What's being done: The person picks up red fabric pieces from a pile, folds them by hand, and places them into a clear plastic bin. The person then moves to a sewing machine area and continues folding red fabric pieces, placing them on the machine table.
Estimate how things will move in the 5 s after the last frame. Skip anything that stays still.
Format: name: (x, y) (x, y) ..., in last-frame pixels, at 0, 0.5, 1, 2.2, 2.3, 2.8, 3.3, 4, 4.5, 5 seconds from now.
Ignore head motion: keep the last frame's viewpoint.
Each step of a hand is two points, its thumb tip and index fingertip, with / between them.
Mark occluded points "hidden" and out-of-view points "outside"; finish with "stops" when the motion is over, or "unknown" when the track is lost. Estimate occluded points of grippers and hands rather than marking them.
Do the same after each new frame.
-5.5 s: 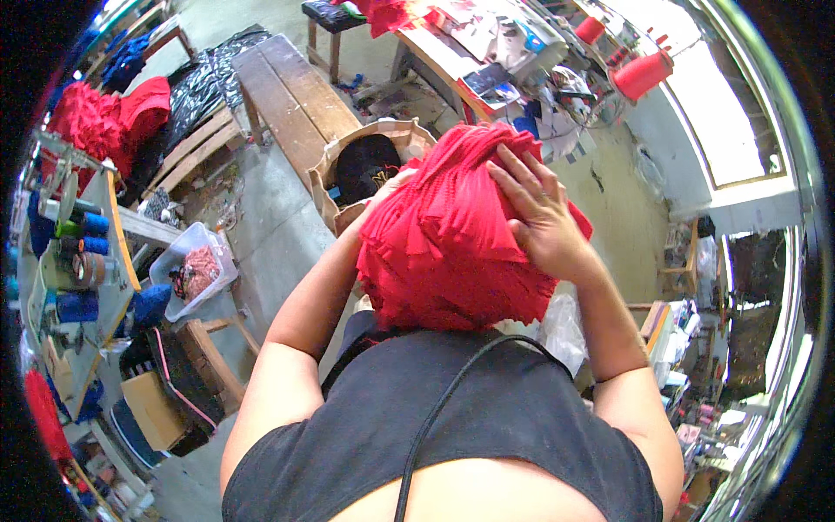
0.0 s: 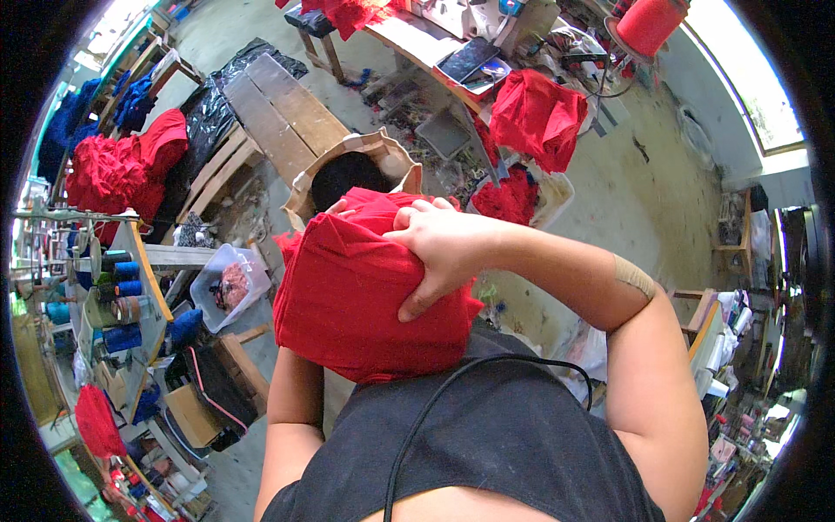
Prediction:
stack of small red fabric pieces: (381, 307) (379, 299) (390, 288) (391, 274) (392, 275) (390, 279) (391, 281) (376, 253) (392, 255) (395, 256)
bunch of small red fabric pieces: (359, 287) (363, 283) (449, 132) (536, 113) (541, 104) (541, 104) (541, 104) (541, 104) hidden hidden
bunch of small red fabric pieces: hidden hidden hidden hidden hidden (407, 241) (416, 246) (457, 243) (551, 85) (539, 104)
right hand: (415, 315)/(388, 247) (384, 326)/(369, 267) (523, 130)/(497, 98) (520, 93)/(518, 74) (453, 166)/(431, 125) (404, 245)/(380, 180) (419, 246)/(378, 199) (472, 229)/(449, 170) (603, 64)/(597, 59) (557, 90)/(569, 68)

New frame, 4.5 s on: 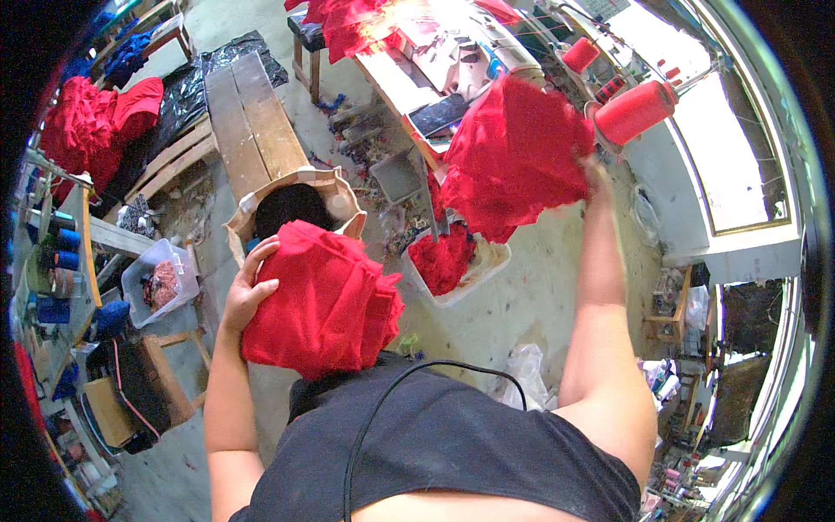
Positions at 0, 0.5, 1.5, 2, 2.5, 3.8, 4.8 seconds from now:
stack of small red fabric pieces: (321, 300) (324, 301) (341, 311) (313, 302) (324, 292) (345, 306) (337, 319)
bunch of small red fabric pieces: (515, 154) (498, 173) (509, 172) stops
left hand: (276, 286)/(279, 245) (278, 285)/(282, 246) (330, 286)/(343, 267) (266, 240)/(300, 225) (286, 260)/(297, 244) (317, 286)/(310, 250) (234, 440)/(236, 430)
right hand: (573, 145)/(568, 138) (519, 167)/(538, 148) (369, 324)/(368, 290) (357, 281)/(370, 236) (363, 310)/(351, 308) (414, 307)/(433, 282) (211, 303)/(199, 290)

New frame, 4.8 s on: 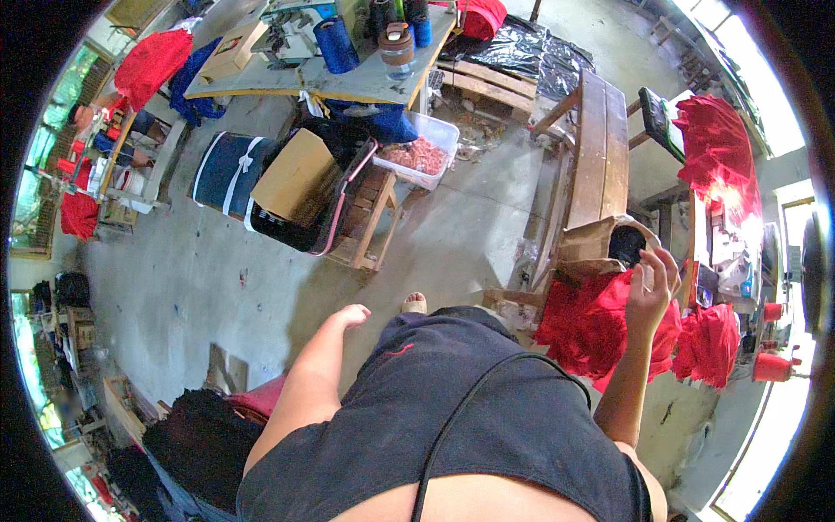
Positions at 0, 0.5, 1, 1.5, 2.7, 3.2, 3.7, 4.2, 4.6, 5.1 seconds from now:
left hand: (363, 322)/(369, 315) (414, 247)/(417, 246) (458, 135)/(456, 136) (469, 70)/(470, 72) (561, 23)/(557, 26) (706, 100)/(713, 107) (741, 122)/(749, 128) (742, 161)/(740, 165) (739, 159)/(739, 165) (736, 150)/(736, 154)
right hand: (642, 267)/(646, 254) (643, 190)/(644, 179) (590, 106)/(587, 102) (602, 109)/(605, 113) (616, 106)/(614, 111) (607, 96)/(601, 101) (658, 122)/(656, 133) (584, 190)/(581, 192) (619, 221)/(614, 227) (621, 243)/(618, 254)

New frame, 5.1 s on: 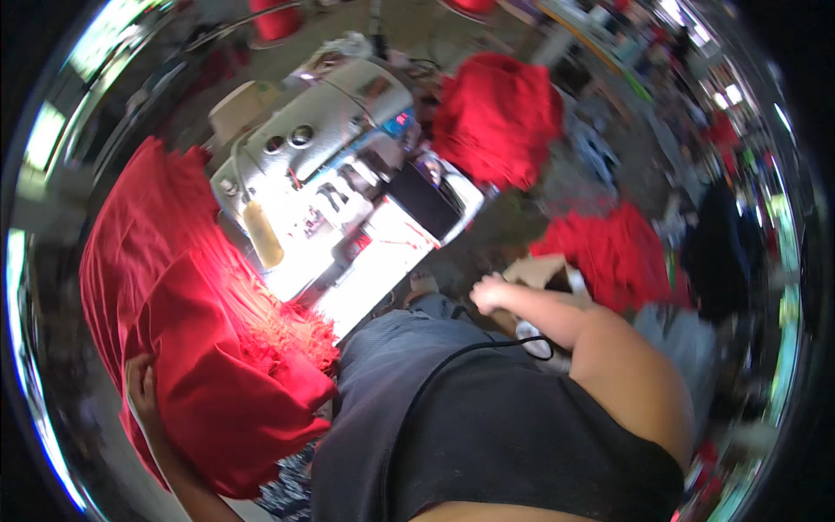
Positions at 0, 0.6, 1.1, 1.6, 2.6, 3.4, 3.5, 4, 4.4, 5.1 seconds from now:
bunch of large red fabric panels: (215, 372) (215, 372) (215, 372) (215, 372) (215, 372) (200, 401) (197, 408) (194, 425) (126, 367) (158, 433)
left hand: (147, 368)/(148, 359) (150, 372)/(153, 367) (143, 384)/(132, 366) (257, 416)/(229, 418) (283, 388)/(246, 402) (260, 400)/(236, 410) (263, 421)/(246, 428) (284, 461)/(278, 462) (174, 435)/(169, 438) (183, 315)/(158, 323)
right hand: (481, 312)/(480, 298) (530, 302)/(525, 305) (535, 286)/(518, 285) (505, 291)/(486, 288) (351, 344)/(318, 317) (324, 350)/(307, 342) (348, 335)/(336, 328) (256, 434)/(235, 427) (40, 243)/(47, 206) (173, 298)/(160, 294)

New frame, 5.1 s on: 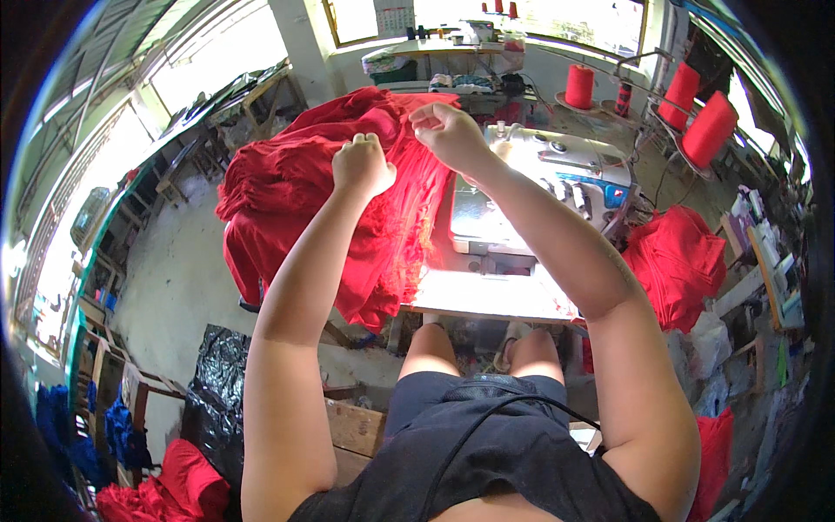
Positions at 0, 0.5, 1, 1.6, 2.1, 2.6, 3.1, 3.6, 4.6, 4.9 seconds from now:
single large red fabric panel: (398, 196) (417, 182) (400, 189) (394, 175) (415, 237) (410, 244) (426, 236) (437, 240) (455, 248) (446, 254)
left hand: (389, 162)/(371, 146) (449, 269)/(447, 258) (387, 146)/(372, 150) (375, 153)/(368, 150) (418, 236)/(416, 233) (355, 237)/(380, 215) (438, 247)/(444, 237) (427, 256)/(421, 230) (437, 260)/(430, 249) (385, 223)/(406, 225)
right hand: (417, 129)/(411, 121) (456, 139)/(450, 136) (452, 147)/(445, 144) (338, 202)/(338, 202) (429, 353)/(435, 341) (459, 234)/(451, 219) (469, 257)/(453, 249) (473, 267)/(467, 241) (503, 282)/(504, 269) (676, 246)/(675, 239)

